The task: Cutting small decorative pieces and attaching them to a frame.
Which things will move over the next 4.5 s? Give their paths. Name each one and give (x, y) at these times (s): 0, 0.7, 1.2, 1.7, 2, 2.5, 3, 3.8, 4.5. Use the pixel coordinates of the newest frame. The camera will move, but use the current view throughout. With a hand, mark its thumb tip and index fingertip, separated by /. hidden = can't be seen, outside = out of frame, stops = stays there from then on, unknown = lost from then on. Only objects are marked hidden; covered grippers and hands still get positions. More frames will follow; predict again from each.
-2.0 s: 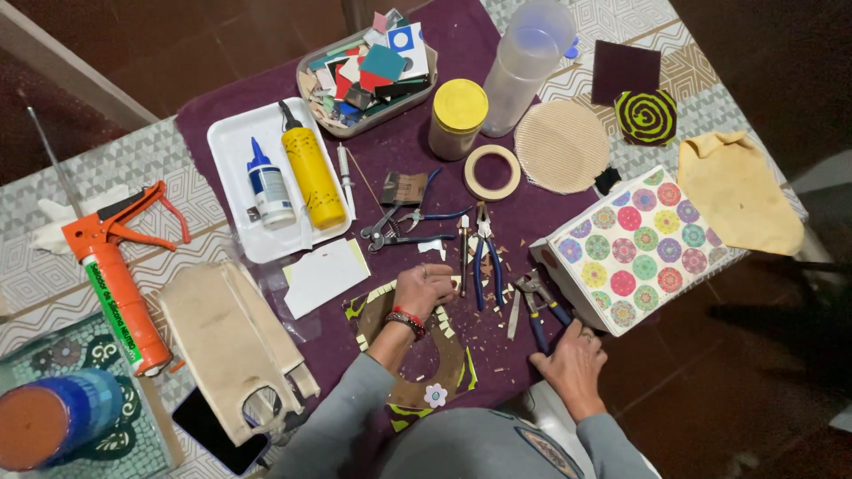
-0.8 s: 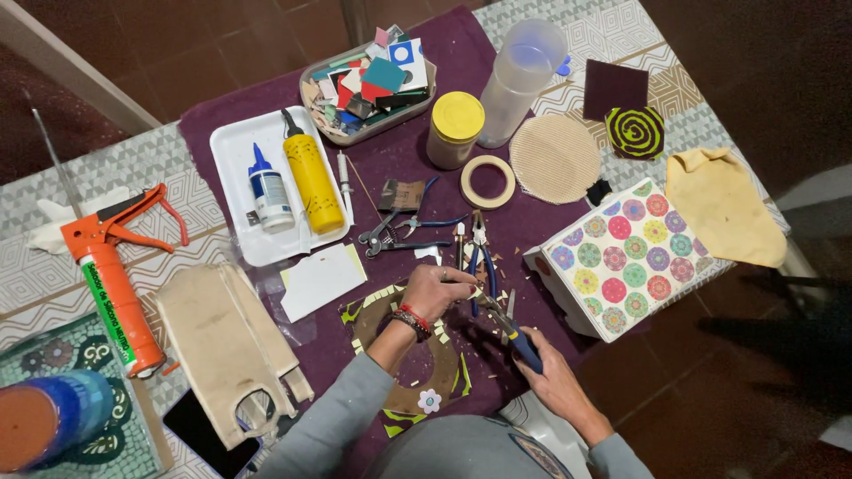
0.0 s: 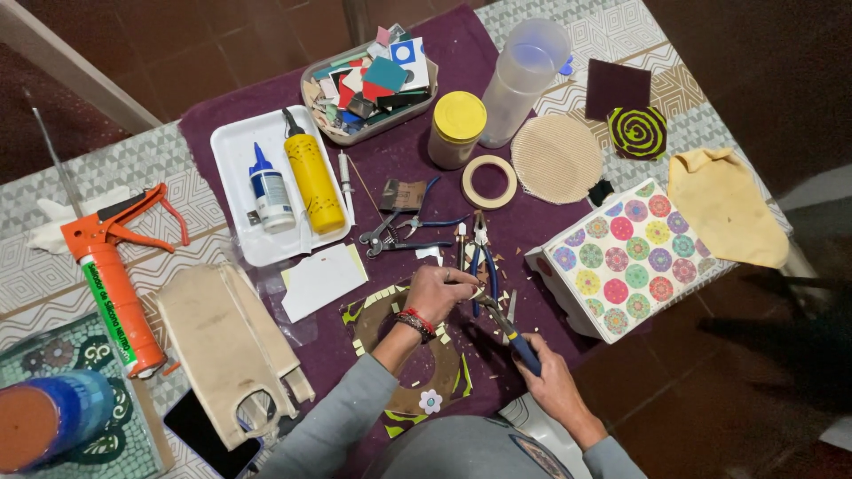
right hand: (518, 365)/(516, 347) (517, 360)/(524, 364) (517, 363)/(519, 361) (525, 360)/(527, 339) (528, 361)/(530, 332) (528, 351)/(532, 349) (527, 349)/(533, 347) (535, 354)/(536, 325) (542, 349)/(536, 334)

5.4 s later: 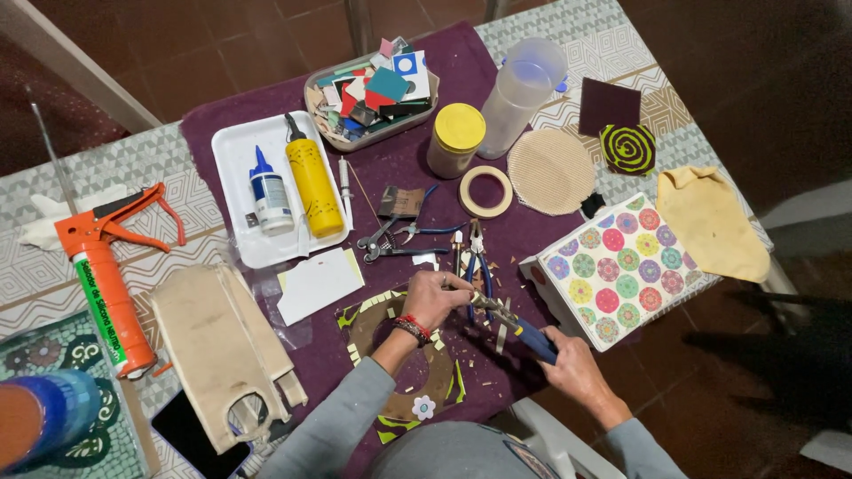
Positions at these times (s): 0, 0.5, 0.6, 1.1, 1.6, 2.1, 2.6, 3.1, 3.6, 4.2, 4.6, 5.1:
tile nippers with blue and yellow handles: (518, 329) (520, 330) (524, 331) (525, 334) (528, 336) (523, 318) (507, 314) stops
small cream tile piece: (475, 295) (474, 292) (475, 293) (481, 290) (475, 285) (430, 319) (428, 336) (426, 352) (424, 364) stops
left hand: (470, 298)/(469, 291) (468, 293)/(469, 286) (468, 293)/(468, 287) (475, 292)/(476, 284) (460, 276)/(472, 278) (427, 326)/(428, 312) (418, 366)/(429, 355) (418, 362)/(428, 346) (415, 363)/(427, 348) (419, 360)/(429, 348) (420, 362)/(429, 349) (417, 362)/(424, 353)
right hand: (542, 361)/(538, 345) (534, 352)/(538, 357) (538, 357)/(538, 351) (530, 362)/(532, 349) (526, 366)/(526, 361) (516, 351)/(552, 343) (504, 356)/(525, 333) (463, 356)/(459, 342) (456, 362)/(453, 345) (453, 358)/(447, 339) (454, 358)/(450, 341) (456, 353)/(459, 342)

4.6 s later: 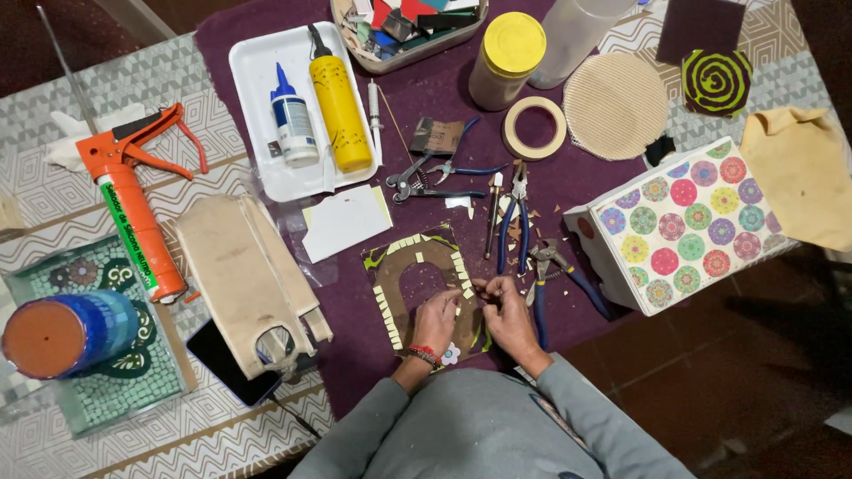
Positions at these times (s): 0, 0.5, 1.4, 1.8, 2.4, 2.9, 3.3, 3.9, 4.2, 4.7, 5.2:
tile nippers with blue and yellow handles: (552, 269) (552, 269) (552, 269) (552, 269) (552, 269) (552, 269) (552, 269) (586, 282) (571, 300) (546, 289) (547, 289)
small cream tile piece: (458, 310) (455, 307) (452, 306) (455, 307) (473, 304) (471, 300) (460, 284) (463, 254) (486, 266) (495, 265) (498, 266)
left hand: (451, 304)/(461, 293) (448, 304)/(456, 296) (442, 312)/(444, 300) (445, 316)/(446, 303) (460, 313)/(462, 298) (466, 309)/(464, 299) (455, 286)/(455, 276) (457, 260)/(464, 251) (487, 274)/(490, 260) (491, 268)/(491, 257) (493, 268)/(494, 258)
right hand: (488, 305)/(485, 287) (490, 299)/(494, 289) (468, 295)/(486, 282) (470, 291)/(488, 280) (477, 308)/(476, 298) (475, 309)/(475, 292) (538, 325)/(595, 286) (602, 328)/(618, 300) (598, 340)/(598, 301) (587, 331)/(579, 283) (583, 319)/(584, 298)

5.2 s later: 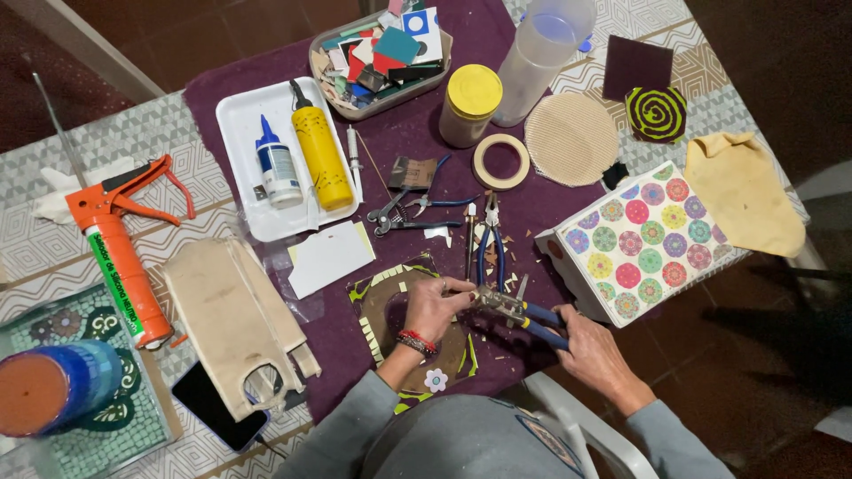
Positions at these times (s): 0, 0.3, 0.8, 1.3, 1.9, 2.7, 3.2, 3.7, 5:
tile nippers with blue and yellow handles: (520, 313) (536, 309) (528, 324) (525, 321) (530, 332) (536, 294) stops
small cream tile piece: (474, 295) (473, 290) (480, 298) (480, 299) (482, 303) (453, 332) stops
left hand: (470, 297)/(470, 288) (467, 297)/(467, 284) (473, 303)/(474, 289) (475, 303)/(477, 292) (479, 307)/(480, 295) (449, 338)/(456, 333) (450, 335)/(451, 328) (437, 338)/(442, 333) (446, 336)/(448, 333)
right hand: (557, 341)/(557, 321) (562, 340)/(568, 322) (546, 350)/(548, 323) (544, 345)/(544, 328) (553, 356)/(548, 345) (518, 342)/(574, 310) (482, 340)/(485, 319) (459, 335)/(470, 317) (455, 337)/(464, 321)

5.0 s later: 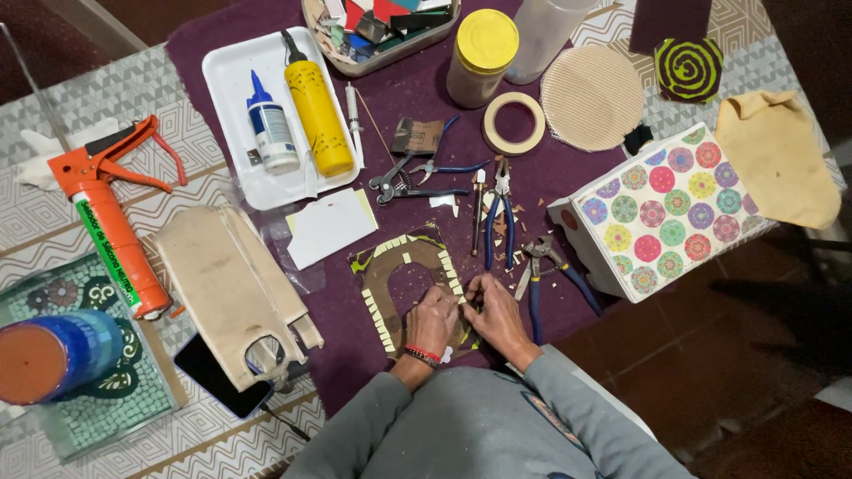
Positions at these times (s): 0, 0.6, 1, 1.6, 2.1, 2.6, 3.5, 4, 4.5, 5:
blue-handled pliers: (502, 201) (502, 201) (502, 201) (502, 201) (502, 201) (502, 201) (502, 201) (514, 195) (549, 207) (547, 246)
left hand: (454, 306)/(456, 303) (454, 306)/(452, 302) (450, 309)/(452, 305) (459, 345)/(454, 344) (459, 346)/(454, 347) (454, 338)/(461, 330) (457, 259)/(461, 251) (466, 205)/(474, 201) (480, 218)/(475, 206) (480, 213)/(487, 207)
right hand: (464, 308)/(473, 293) (465, 307)/(474, 291) (475, 302)/(471, 288) (486, 325)/(486, 310) (482, 321)/(481, 311) (486, 333)/(488, 319) (504, 260)/(513, 250) (508, 228)/(516, 231) (550, 232)/(540, 238) (546, 287)/(538, 280)

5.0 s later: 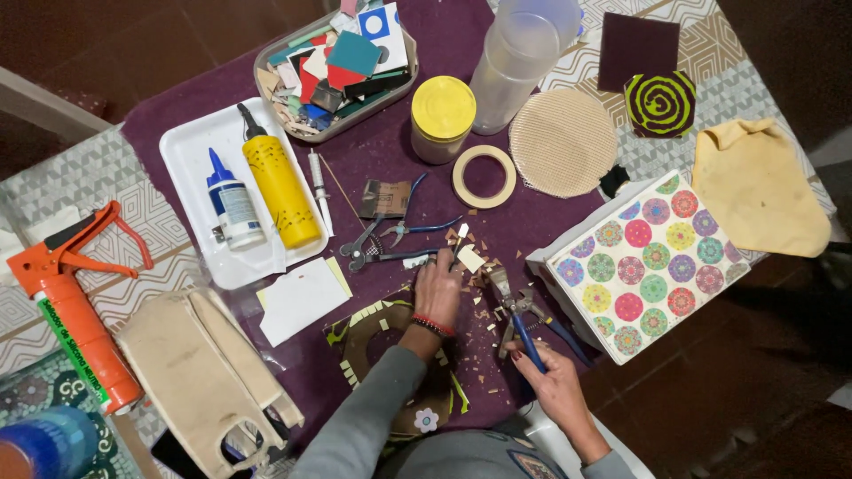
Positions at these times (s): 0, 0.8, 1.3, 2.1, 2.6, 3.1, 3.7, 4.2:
blue-handled pliers: (514, 317) (517, 352) (511, 353) (514, 338) (513, 340) (513, 325) (483, 277) (477, 281)
second small cream tile piece: (461, 282) (471, 295) (471, 300) (473, 302) (475, 294) (459, 273) (442, 276) (455, 310)
left hand: (448, 277)/(455, 269) (462, 295)/(468, 286) (465, 305)/(464, 294) (466, 306)/(467, 294) (471, 303)/(472, 287) (449, 274)/(453, 269) (439, 289)/(435, 272) (449, 321)/(448, 302)
right hand: (517, 360)/(509, 351) (527, 394)/(524, 398) (521, 395)/(509, 375) (537, 374)/(542, 365) (542, 379)/(542, 368) (541, 372)/(527, 324) (475, 327)/(480, 290) (529, 389)/(583, 349)

